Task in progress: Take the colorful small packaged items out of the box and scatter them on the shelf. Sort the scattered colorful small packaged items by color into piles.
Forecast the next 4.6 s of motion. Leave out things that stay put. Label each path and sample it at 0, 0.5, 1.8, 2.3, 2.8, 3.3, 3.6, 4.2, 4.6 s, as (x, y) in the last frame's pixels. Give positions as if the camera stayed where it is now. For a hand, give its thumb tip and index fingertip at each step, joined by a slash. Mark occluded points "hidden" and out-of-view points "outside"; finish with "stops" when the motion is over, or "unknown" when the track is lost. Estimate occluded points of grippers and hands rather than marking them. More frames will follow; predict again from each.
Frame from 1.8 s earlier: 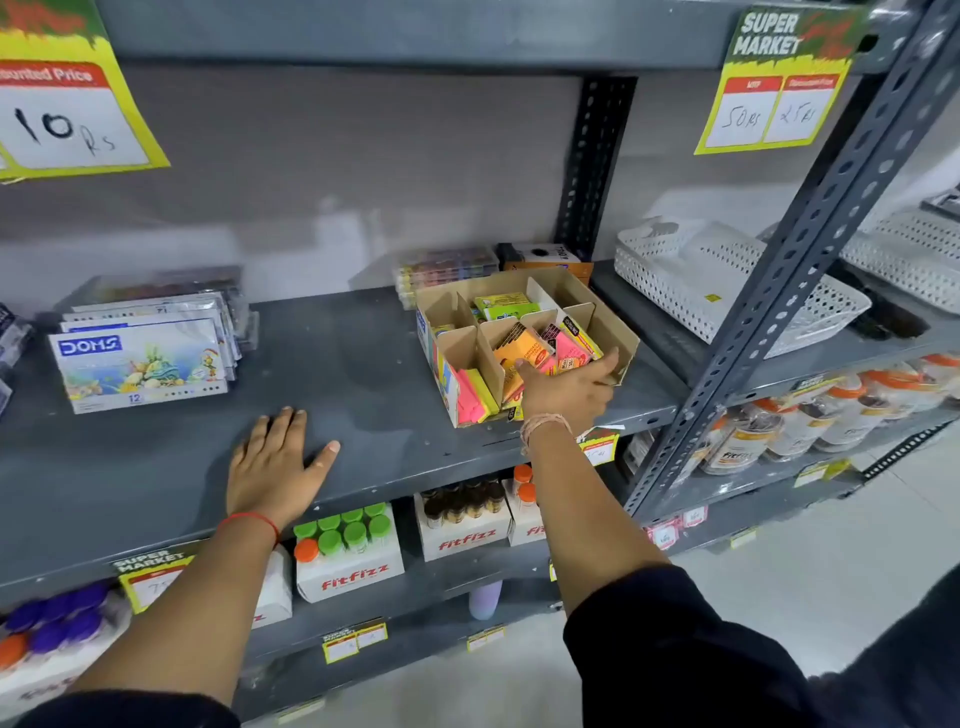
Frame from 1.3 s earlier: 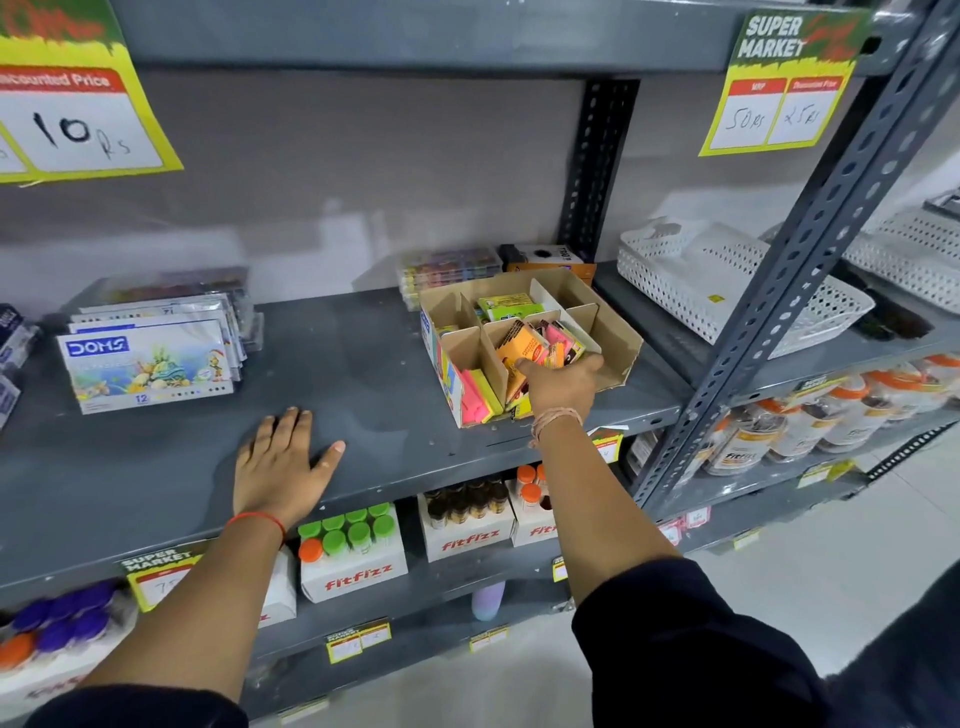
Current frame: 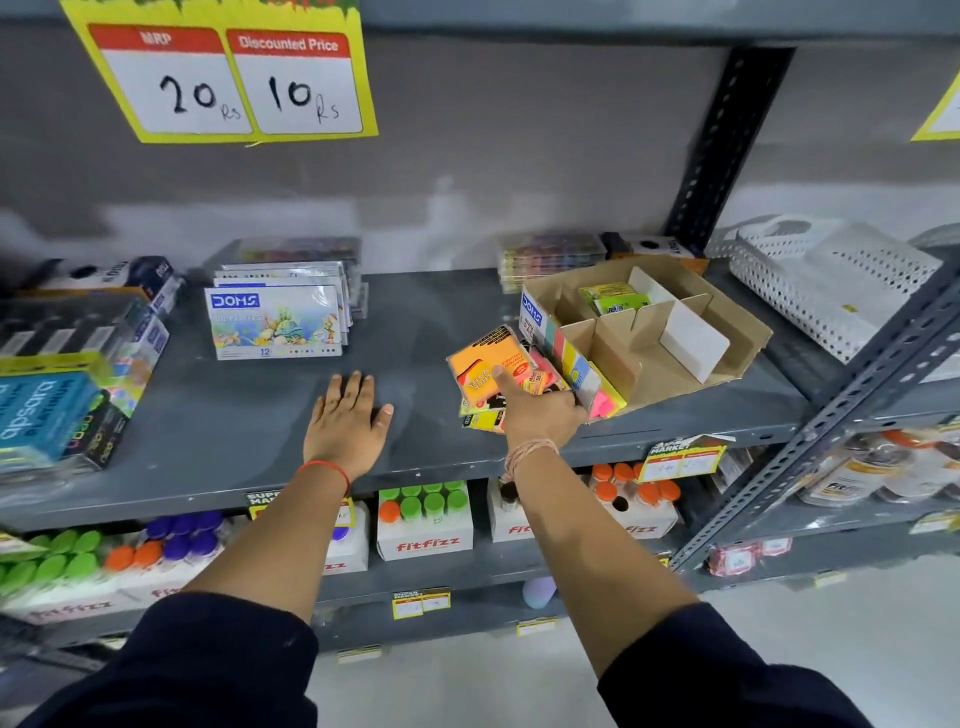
orange sticky note pack: (487, 365) (495, 364) (489, 361) (450, 330) (384, 359) stops
pink sticky note pack: hidden hidden (485, 354) (485, 354) (485, 354) (477, 359) (389, 398) (399, 427) (399, 427)
yellow sticky note pack: hidden hidden hidden hidden hidden (479, 391) (478, 386) (475, 375) (471, 293)
left hand: (384, 402)/(366, 370) (383, 403)/(366, 371) (383, 401)/(367, 370) (357, 400)/(346, 368) (357, 402)/(349, 368) (352, 402)/(346, 371) (342, 404)/(339, 372) stops
right hand: (501, 362)/(555, 387) (523, 363)/(545, 385) (499, 361)/(504, 296) (466, 367)/(445, 317) (393, 391)/(391, 349) (494, 398)/(469, 340) (393, 437)/(381, 374) (479, 409)/(471, 352) (475, 262)/(450, 279)

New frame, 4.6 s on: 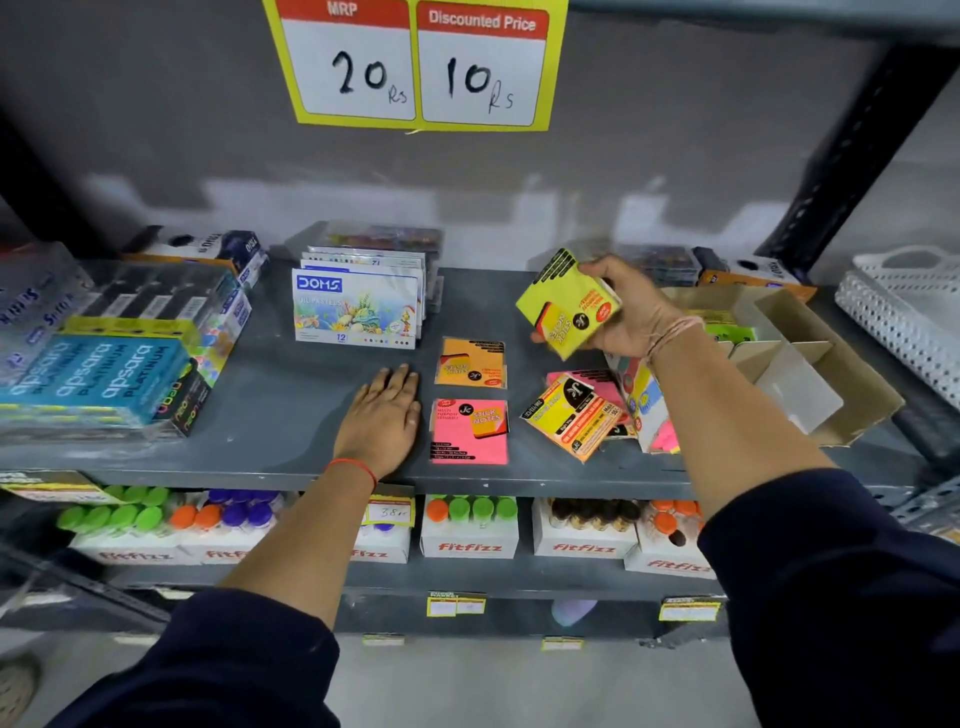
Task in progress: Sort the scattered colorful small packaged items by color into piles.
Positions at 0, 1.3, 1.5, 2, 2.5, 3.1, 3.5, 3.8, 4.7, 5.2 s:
yellow sticky note pack: (569, 303) (542, 345) (542, 345) (542, 345) (542, 345) (542, 345) (542, 345) (542, 345) (541, 345) (549, 367)
orange sticky note pack with yellow-black label: (571, 416) (574, 411) (558, 347) (460, 358) (470, 361) stops
pink sticky note pack: (603, 395) (603, 395) (603, 395) (603, 395) (603, 395) (508, 387) (462, 430) (471, 429) stops
yellow sticky note pack: hidden hidden (593, 421) (593, 421) (593, 421) (593, 421) (593, 421) (579, 410) (552, 340) (552, 363)
right hand: (572, 269)/(543, 285) (539, 413)/(561, 379) (532, 325)/(550, 348) (436, 330)/(479, 310) (530, 370)/(549, 326) (509, 435)/(502, 356) (462, 476)/(460, 389) (590, 454)/(575, 381) (543, 383)/(539, 344) (546, 397)/(546, 349)

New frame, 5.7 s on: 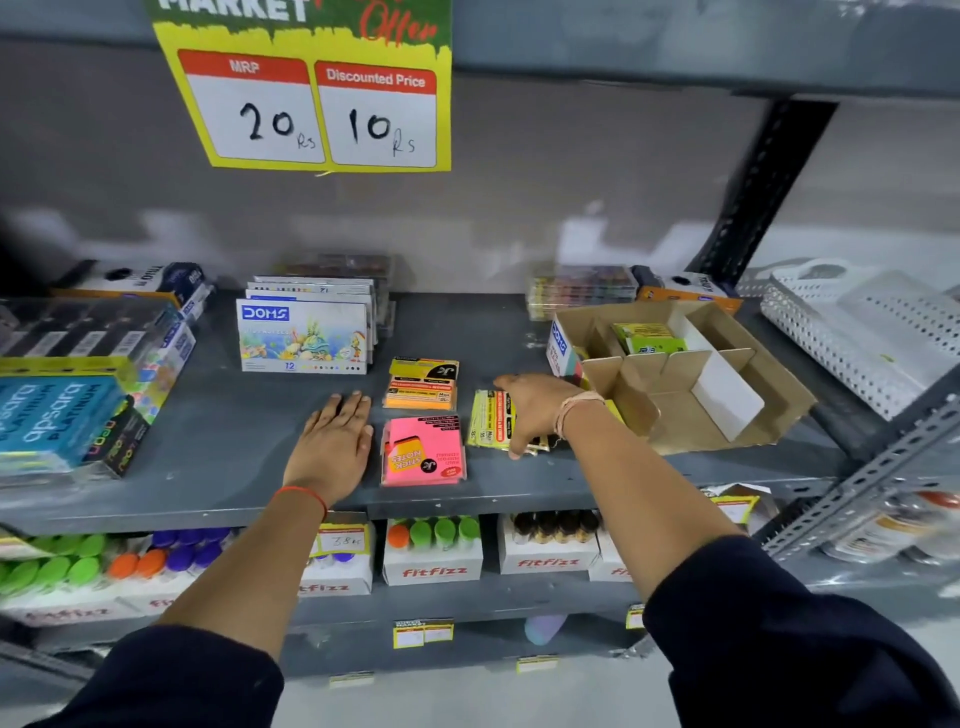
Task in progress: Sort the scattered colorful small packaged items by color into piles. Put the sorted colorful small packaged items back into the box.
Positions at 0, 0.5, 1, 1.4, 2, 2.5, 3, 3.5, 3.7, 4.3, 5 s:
yellow sticky note pack: (499, 422) (593, 351) hidden hidden hidden hidden hidden hidden hidden hidden hidden
orange sticky note pack with yellow-black label: (422, 384) (422, 384) (422, 384) (422, 384) (422, 384) (422, 384) (422, 384) (422, 384) (422, 384) (421, 384) (494, 388)
pink sticky note pack: (423, 450) (423, 450) (423, 450) (423, 450) (415, 453) (466, 397) (679, 379) (683, 423) stops
yellow sticky note pack: (504, 419) (600, 348) (674, 417) (671, 426) (682, 433) (682, 433) (682, 433) (682, 433) hidden hidden hidden
left hand: (365, 423)/(363, 390) (367, 436)/(363, 404) (363, 437)/(362, 404) (365, 437)/(363, 403) (369, 436)/(365, 401) (436, 451)/(417, 410) (505, 448)/(486, 409) (500, 448)/(479, 408) (483, 455)/(460, 415) (457, 457)/(433, 415) (458, 453)/(438, 415)
right hand: (511, 455)/(498, 384) (567, 375)/(602, 355) (643, 398)/(681, 386) (670, 373)/(675, 386) (424, 493)/(405, 413) (468, 436)/(470, 367) (659, 392)/(690, 365) (670, 368)/(677, 382) (584, 318)/(598, 291) (442, 421)/(442, 347) (495, 421)/(505, 383)

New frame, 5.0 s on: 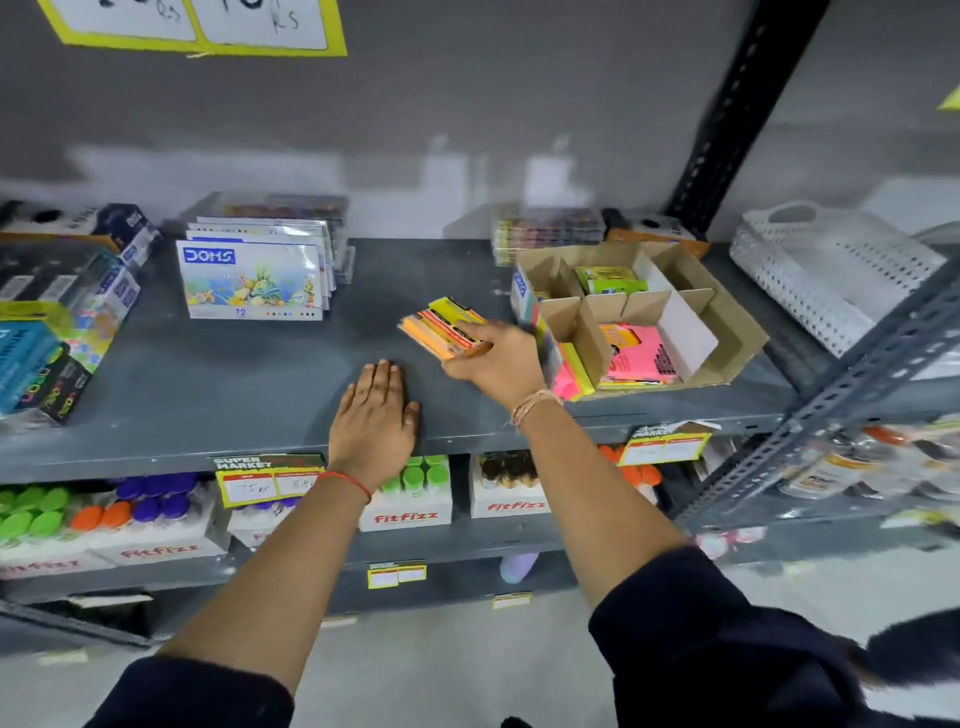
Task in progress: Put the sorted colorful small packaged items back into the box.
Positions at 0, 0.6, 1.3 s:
orange sticky note pack with yellow-black label: (444, 329) (638, 335) (620, 334)
right hand: (446, 362)/(458, 325) (618, 361)/(635, 351) (607, 352)/(623, 341)

